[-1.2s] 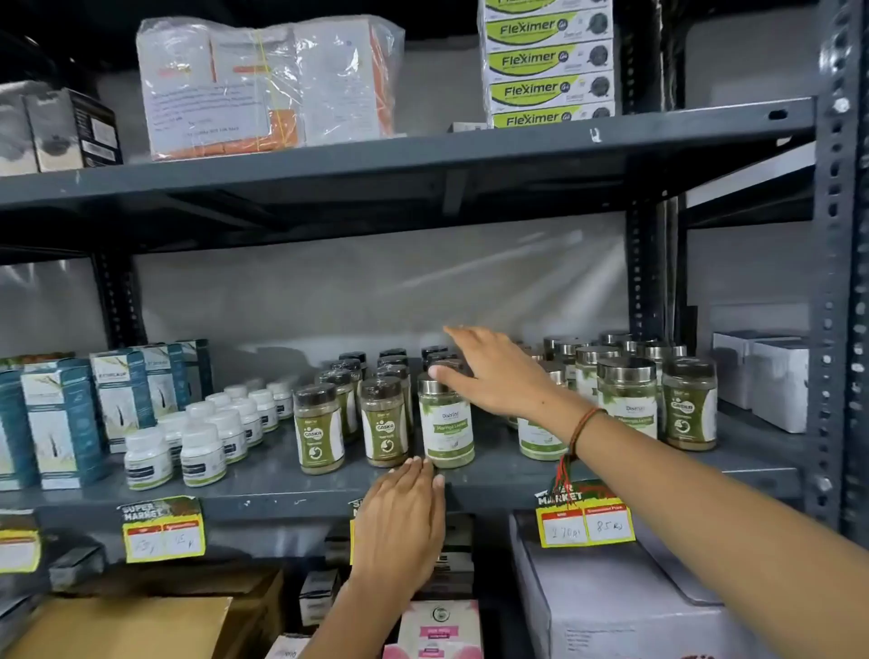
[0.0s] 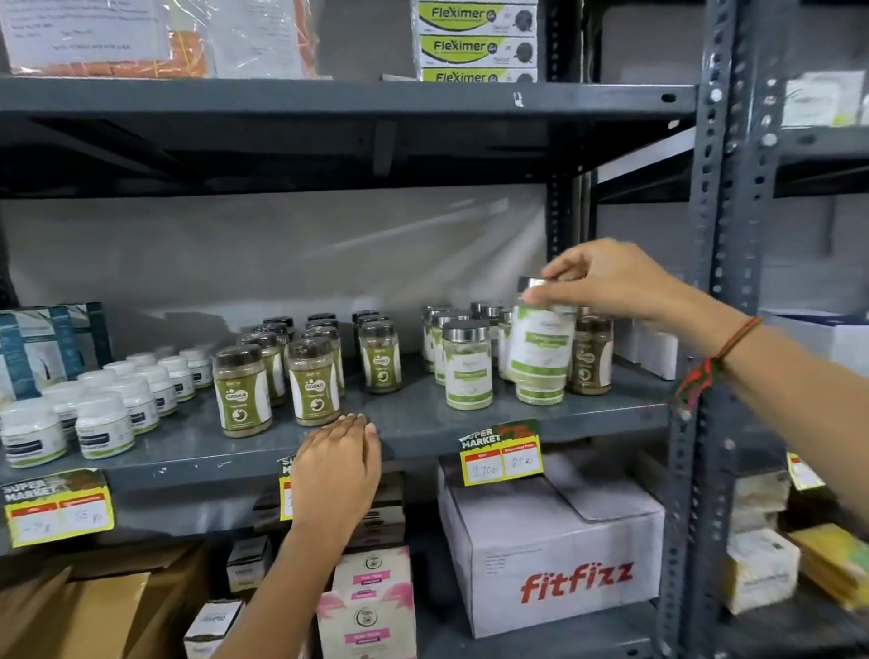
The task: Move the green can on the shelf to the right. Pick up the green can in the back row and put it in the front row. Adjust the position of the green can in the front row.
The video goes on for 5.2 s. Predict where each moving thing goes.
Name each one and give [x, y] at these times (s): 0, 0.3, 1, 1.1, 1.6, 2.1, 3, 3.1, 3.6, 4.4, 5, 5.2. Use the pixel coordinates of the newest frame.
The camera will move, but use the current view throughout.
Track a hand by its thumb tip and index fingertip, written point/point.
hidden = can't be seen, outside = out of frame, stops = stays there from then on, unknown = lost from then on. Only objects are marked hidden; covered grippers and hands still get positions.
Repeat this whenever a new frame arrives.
light green jar with white label and silver lid: [542, 337] [631, 353] [632, 362] [632, 361] [632, 356] [632, 356] [632, 356] [632, 356] [632, 356] [632, 356] [628, 358] [615, 356]
olive green jar with dark lid: [591, 355] [591, 355] [591, 355] [591, 355] [586, 354] [580, 328] [385, 353] [384, 367] [383, 374] stops
right hand: [523, 291]/[538, 282] [593, 319]/[622, 304] [606, 331]/[655, 328] [603, 333]/[651, 328] [567, 339]/[573, 305] [572, 325]/[572, 290] [378, 349]/[372, 312] [376, 363]/[369, 326] [374, 366]/[361, 331] [537, 307]/[539, 281] [599, 330]/[627, 325] [588, 332]/[604, 315]

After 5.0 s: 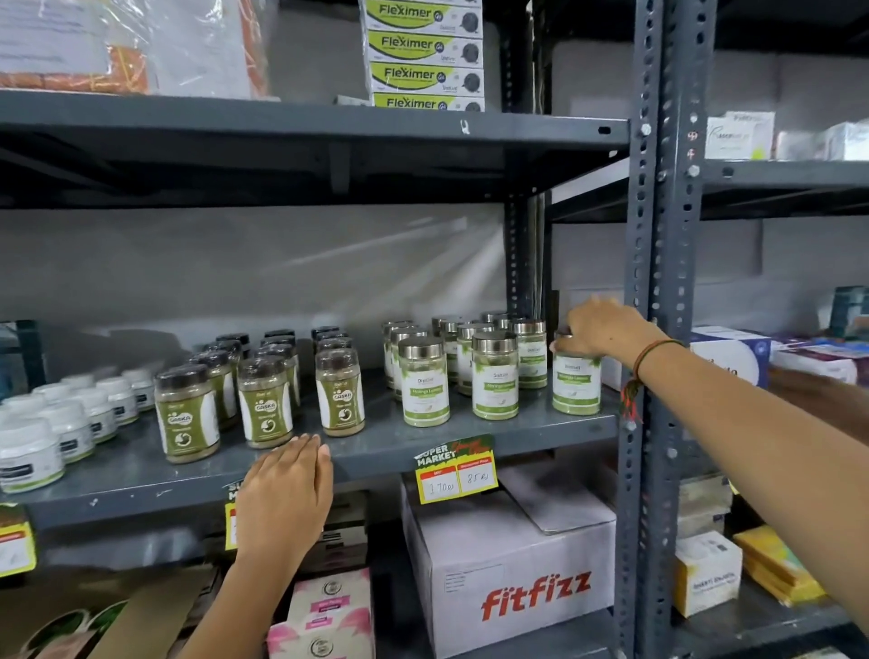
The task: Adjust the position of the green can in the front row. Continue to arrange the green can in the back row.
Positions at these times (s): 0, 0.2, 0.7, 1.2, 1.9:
light green jar with white label and silver lid: [577, 372] [565, 370] [557, 371] stops
right hand: [551, 345]/[577, 340] [541, 347]/[557, 331] [542, 349]/[538, 329] [479, 350]/[487, 324] [463, 344]/[470, 315]

